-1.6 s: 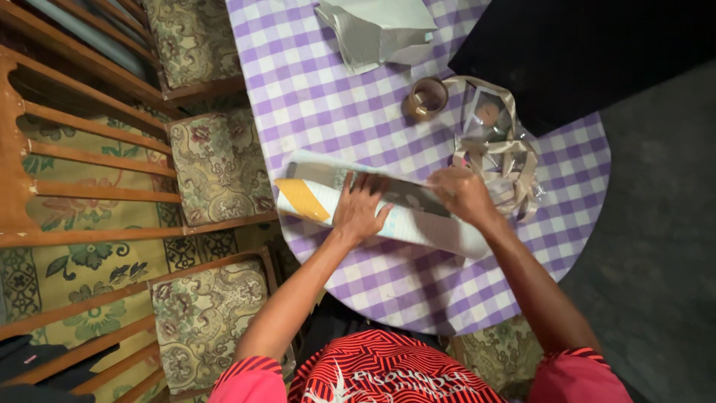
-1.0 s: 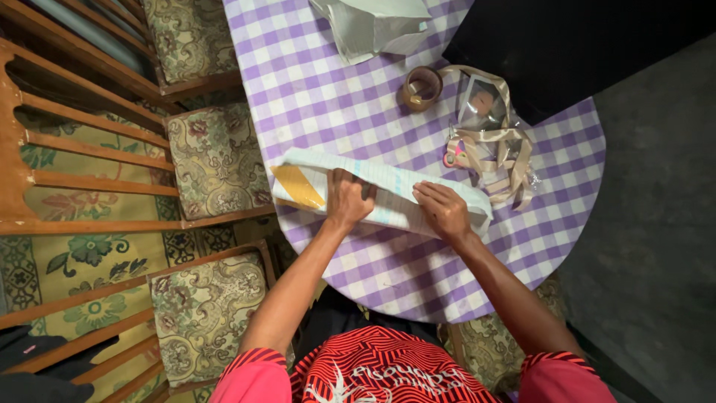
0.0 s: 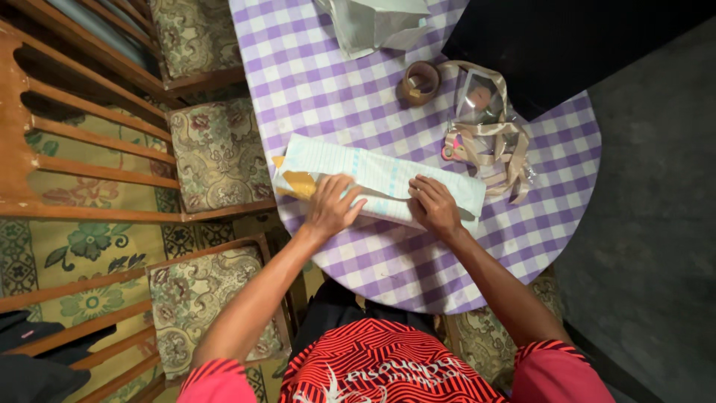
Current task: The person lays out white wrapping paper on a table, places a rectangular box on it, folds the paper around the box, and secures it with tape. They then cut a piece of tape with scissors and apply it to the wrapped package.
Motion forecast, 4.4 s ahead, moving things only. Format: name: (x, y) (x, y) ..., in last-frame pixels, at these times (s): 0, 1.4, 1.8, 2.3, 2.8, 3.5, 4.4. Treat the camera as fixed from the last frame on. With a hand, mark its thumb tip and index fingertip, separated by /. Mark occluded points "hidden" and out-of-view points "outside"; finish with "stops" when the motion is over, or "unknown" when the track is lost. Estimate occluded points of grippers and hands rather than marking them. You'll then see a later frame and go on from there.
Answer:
left hand: (364, 202)/(360, 190) (368, 204)/(374, 194) (377, 221)/(383, 197) (377, 220)/(382, 199) (378, 220)/(383, 200) (362, 214)/(366, 190) (385, 181)/(383, 150)
right hand: (415, 197)/(413, 190) (398, 224)/(401, 201) (399, 224)/(399, 204) (389, 224)/(389, 201) (426, 223)/(442, 201) (403, 222)/(408, 203) (407, 202)/(413, 188)

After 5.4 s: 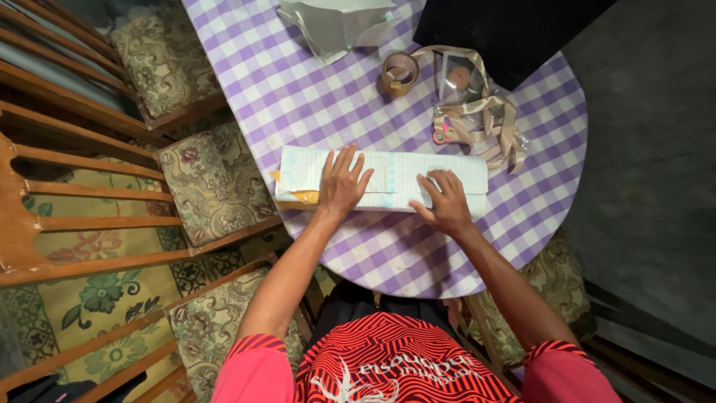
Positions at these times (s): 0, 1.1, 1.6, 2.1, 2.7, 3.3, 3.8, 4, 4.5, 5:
white wrapping paper sheet: (383, 181) (382, 179) (382, 145) (384, 143) (383, 144) (380, 157) (379, 177) (379, 180) (379, 206) (379, 206)
green patterned box: hidden (398, 167) (398, 167) (398, 167) (393, 166) (391, 168) (392, 177) (391, 180) (386, 196) (386, 196)
brown tape roll: (398, 74) (398, 74) (398, 74) (398, 74) (398, 74) (398, 74) (398, 74) (398, 74) (398, 74) (386, 105)
left hand: (373, 171)/(362, 153) (351, 147)/(362, 139) (359, 185)/(364, 168) (365, 203)/(367, 188) (360, 182)/(350, 159) (357, 184)/(353, 154) (350, 193)/(352, 172) (354, 192)/(362, 169) (353, 186)/(356, 161) (359, 175)/(350, 156)
right hand: (411, 203)/(421, 176) (411, 207)/(414, 188) (414, 206)/(414, 189) (390, 206)/(381, 186) (418, 190)/(427, 153) (417, 192)/(418, 159) (411, 161)/(411, 150) (410, 105)/(407, 80) (407, 89)/(404, 81) (395, 130)/(396, 119)

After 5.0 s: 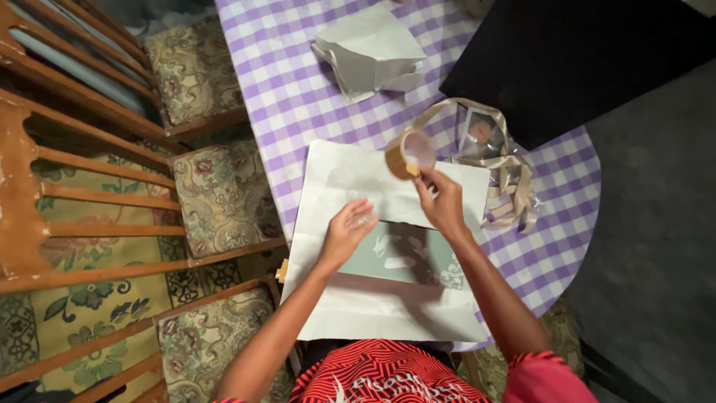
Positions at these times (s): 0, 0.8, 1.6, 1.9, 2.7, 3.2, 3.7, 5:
white wrapping paper sheet: (389, 241) (389, 241) (389, 241) (386, 236) (389, 208) (390, 199) stops
brown tape roll: (409, 153) (403, 194) (418, 181) (412, 183) stops
left hand: (375, 220)/(368, 199) (398, 210)/(394, 193) (348, 239)/(341, 226) (314, 345)/(337, 311) (335, 276)/(336, 273) (340, 239)/(343, 233) (340, 234)/(350, 223) (366, 257)/(369, 236)
right hand: (416, 180)/(418, 169) (426, 202)/(423, 200) (416, 202)/(418, 197) (407, 200)/(410, 197) (432, 309)/(430, 309) (454, 265)/(451, 263) (450, 248)/(451, 245) (439, 259)/(439, 247)

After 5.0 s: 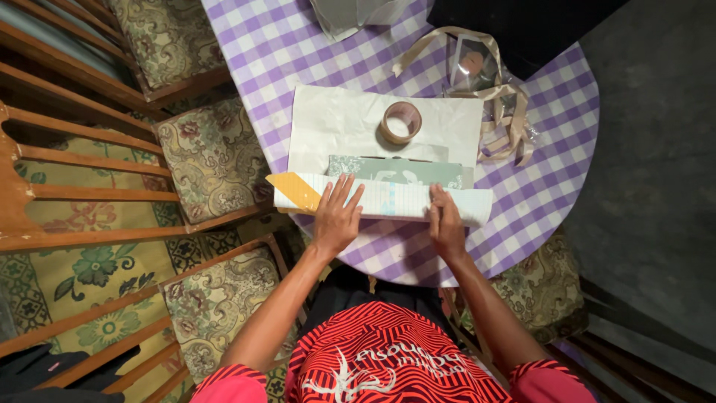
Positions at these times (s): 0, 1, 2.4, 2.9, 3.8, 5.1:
small piece of brown tape: hidden (368, 178) hidden hidden hidden (330, 176)
left hand: (360, 208)/(361, 187) (361, 210)/(356, 191) (360, 209)/(344, 194) stops
right hand: (434, 206)/(433, 194) (379, 185)/(378, 179) (341, 178)/(344, 146) (339, 180)/(338, 151) (339, 177)/(320, 150) (341, 181)/(340, 146)

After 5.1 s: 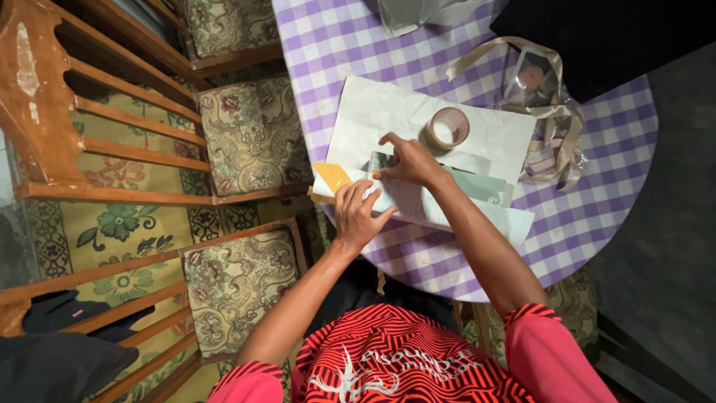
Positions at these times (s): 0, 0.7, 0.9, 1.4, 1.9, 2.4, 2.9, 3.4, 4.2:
white wrapping paper sheet: (428, 160) (430, 164) (438, 167) (431, 161) (438, 159) (457, 165) stops
brown tape roll: (446, 129) (446, 129) (446, 129) (446, 129) (446, 129) (465, 138) (489, 180) (487, 191) (497, 173)
left hand: (394, 209)/(378, 191) (393, 210)/(379, 184) (389, 208)/(382, 170) (378, 205)/(380, 181) (400, 190)/(401, 174) (454, 172)/(444, 146) (468, 198)/(474, 181) (464, 158)/(481, 137) (468, 196)/(474, 167)
right hand: (378, 178)/(383, 143) (384, 173)/(384, 149) (392, 175)/(391, 153) (472, 179)/(474, 166) (456, 153)/(452, 143) (470, 164)/(466, 156) (498, 207)/(501, 193) (485, 219)/(491, 193) (465, 206)/(487, 193)

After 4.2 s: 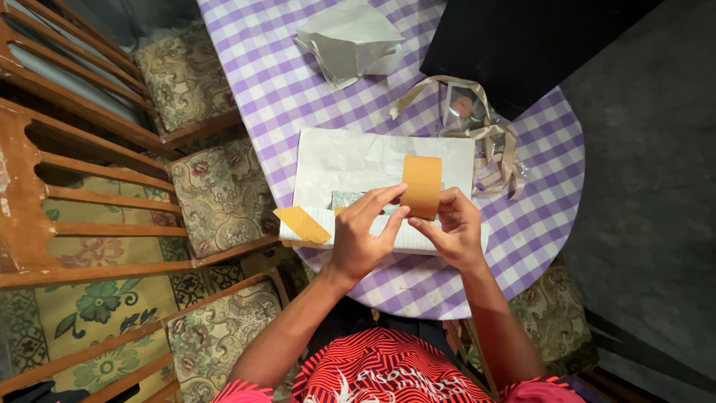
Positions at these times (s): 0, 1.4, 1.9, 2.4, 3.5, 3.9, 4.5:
left hand: (405, 210)/(402, 184) (399, 205)/(394, 188) (400, 209)/(398, 200) (399, 208)/(395, 191) (391, 209)/(390, 189) (385, 197)/(386, 191) (386, 203)/(383, 197)
right hand: (413, 221)/(428, 205) (406, 220)/(420, 205) (407, 222)/(420, 207) (406, 223)/(420, 208) (401, 226)/(415, 212) (400, 224)/(413, 212) (396, 223)/(410, 208)

